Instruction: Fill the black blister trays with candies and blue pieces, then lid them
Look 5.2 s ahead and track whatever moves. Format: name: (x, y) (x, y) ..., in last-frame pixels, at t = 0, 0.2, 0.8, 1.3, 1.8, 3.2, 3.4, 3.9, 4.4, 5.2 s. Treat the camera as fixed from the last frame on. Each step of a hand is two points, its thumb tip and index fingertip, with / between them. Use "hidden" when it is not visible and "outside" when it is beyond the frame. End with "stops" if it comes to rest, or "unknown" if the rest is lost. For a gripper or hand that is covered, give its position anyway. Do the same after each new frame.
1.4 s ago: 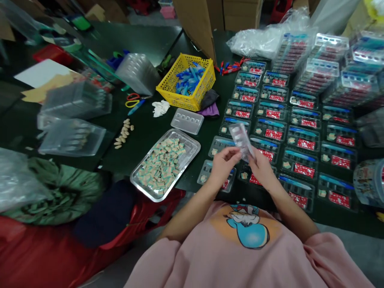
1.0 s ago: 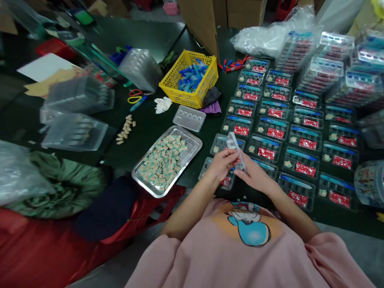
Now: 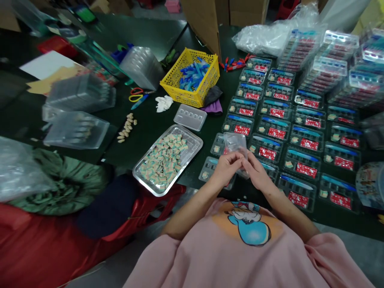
stack of clear plastic lids: (236, 150) (240, 149) (285, 142) (281, 143) (280, 143) (254, 149) (261, 148) (283, 140) (282, 140) (274, 133)
clear plastic lid: hidden hidden (241, 109) (237, 123) stops
clear plastic lid: hidden hidden hidden hidden hidden hidden hidden (248, 91) (243, 101) (242, 106)
left hand: (246, 160)/(243, 163) (250, 158)/(245, 163) (233, 118)/(231, 123) (235, 130)/(234, 129) (248, 132)/(246, 127) (262, 153)/(258, 156) (252, 145)/(248, 148) (241, 95)/(240, 97) (238, 111)/(236, 108) (270, 118)/(269, 120)
right hand: (242, 162)/(238, 149) (246, 157)/(241, 145) (285, 145)/(287, 133) (281, 147)/(282, 135) (284, 144)/(282, 133) unknown

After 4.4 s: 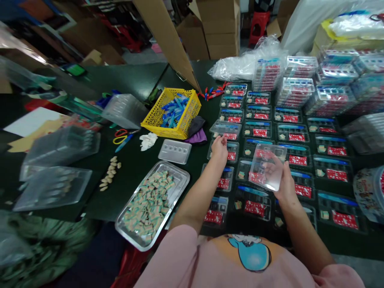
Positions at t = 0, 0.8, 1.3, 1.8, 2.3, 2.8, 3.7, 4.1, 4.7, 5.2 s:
stack of clear plastic lids: (268, 166) (258, 161) (246, 163) (243, 164) (261, 156) (273, 156) (267, 159) (268, 158) (268, 158) (266, 155)
clear plastic lid: hidden hidden hidden hidden (233, 148) (225, 105) (216, 104) (222, 107) (230, 110) (231, 110)
left hand: (223, 139)/(220, 137) (250, 148)/(251, 148) (258, 171)/(255, 171) (253, 173)/(250, 173) (234, 149)/(231, 152) (223, 109)/(222, 109) (214, 109)/(211, 110) (222, 110)/(218, 111) (230, 109)/(227, 111) (231, 112)/(229, 113)
right hand: (287, 159)/(269, 155) (270, 155)/(259, 149) (257, 163)/(248, 156) (254, 164)/(243, 157) (281, 152)/(266, 148) (291, 150)/(275, 147) (284, 151)/(269, 149) (285, 151)/(270, 149) (285, 151)/(269, 149) (283, 150)/(266, 149)

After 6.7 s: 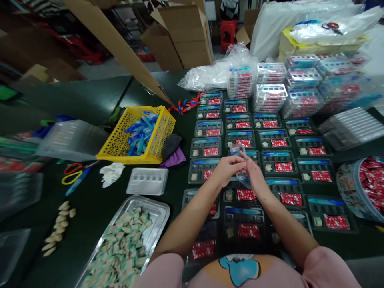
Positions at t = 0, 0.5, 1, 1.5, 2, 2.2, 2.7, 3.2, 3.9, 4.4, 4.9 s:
stack of clear plastic lids: (240, 162) (234, 164) (228, 156) (217, 176) (223, 219) (231, 259) (234, 271) (234, 265) (230, 267) stops
left hand: (249, 164)/(247, 164) (244, 165)/(240, 167) (213, 162)/(212, 163) (208, 183)/(206, 188) (226, 235)/(219, 233) (228, 259)/(225, 248) (217, 262)/(216, 253) (217, 249)/(214, 249) (227, 275)/(224, 258) (227, 269)/(224, 257) (226, 266)/(223, 256)
right hand: (249, 160)/(239, 152) (244, 160)/(235, 152) (240, 162)/(241, 153) (232, 179)/(235, 167) (221, 250)/(219, 197) (228, 261)/(218, 212) (228, 276)/(218, 226) (229, 276)/(217, 225) (227, 270)/(216, 220) (228, 264)/(216, 221) (228, 263)/(215, 221)

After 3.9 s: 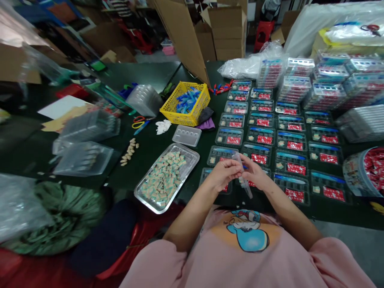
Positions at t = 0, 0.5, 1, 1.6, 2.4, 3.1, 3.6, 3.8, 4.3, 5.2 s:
stack of clear plastic lids: (243, 174) (242, 174) (242, 174) (215, 131) (216, 101) (220, 97) (237, 78) (238, 82) (237, 84) (241, 86)
clear plastic lid: hidden hidden hidden (243, 102) (235, 95) stops
left hand: (243, 168)/(239, 169) (242, 167)/(239, 170) (243, 165)/(239, 168) (204, 133)/(203, 138) (207, 103)/(207, 108) (219, 97)/(218, 102) (231, 117)/(233, 114) (234, 123)/(236, 119) (234, 125)/(237, 121) (155, 123)/(152, 122)
right hand: (241, 175)/(236, 154) (241, 174)/(235, 156) (242, 171)/(235, 156) (239, 112)/(242, 99) (230, 101)/(228, 95) (223, 109)/(218, 95) (236, 81)/(231, 75) (237, 84)/(231, 81) (235, 89)/(234, 87) (220, 107)/(216, 104)

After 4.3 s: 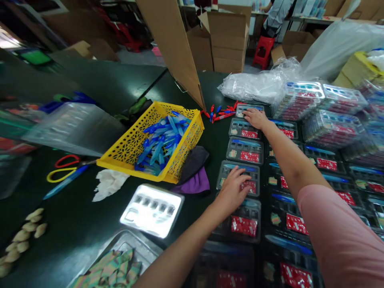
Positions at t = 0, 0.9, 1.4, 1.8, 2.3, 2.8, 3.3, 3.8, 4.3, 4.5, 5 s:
thick stack of clear plastic lids: (152, 210) (152, 210) (167, 211) (143, 266) outside outside outside outside outside outside outside
left hand: (250, 188)/(254, 180) (98, 184)/(94, 178) (157, 200)/(154, 201) (114, 287)/(140, 223) outside/(204, 272) outside outside unknown
right hand: (247, 118)/(244, 114) (231, 165)/(223, 157) (173, 235)/(176, 192) outside/(168, 216) outside unknown

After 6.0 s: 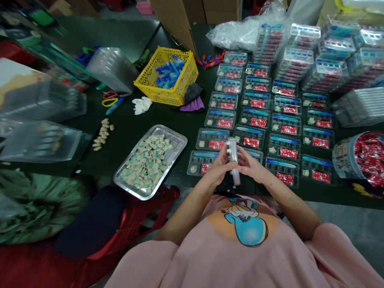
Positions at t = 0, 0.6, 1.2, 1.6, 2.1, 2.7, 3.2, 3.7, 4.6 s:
thick stack of clear plastic lids: (233, 161) (222, 155) (215, 153) (215, 153) (227, 152) (227, 153) (227, 153) (227, 151) (224, 154)
clear plastic lid: hidden (249, 145) (247, 137) stops
left hand: (237, 164)/(229, 140) (222, 156)/(225, 144) (213, 155)/(218, 145) (213, 153)/(217, 142) (229, 154)/(222, 136) (230, 153)/(223, 137) (230, 154)/(222, 137) (226, 150)/(223, 151) (219, 159)/(220, 156)
right hand: (236, 168)/(234, 145) (254, 153)/(247, 137) (250, 147)/(244, 132) (248, 148)/(245, 133) (230, 162)/(227, 138) (230, 162)/(225, 142) (230, 162)/(224, 143) (226, 161)/(228, 140) (223, 164)/(221, 142)

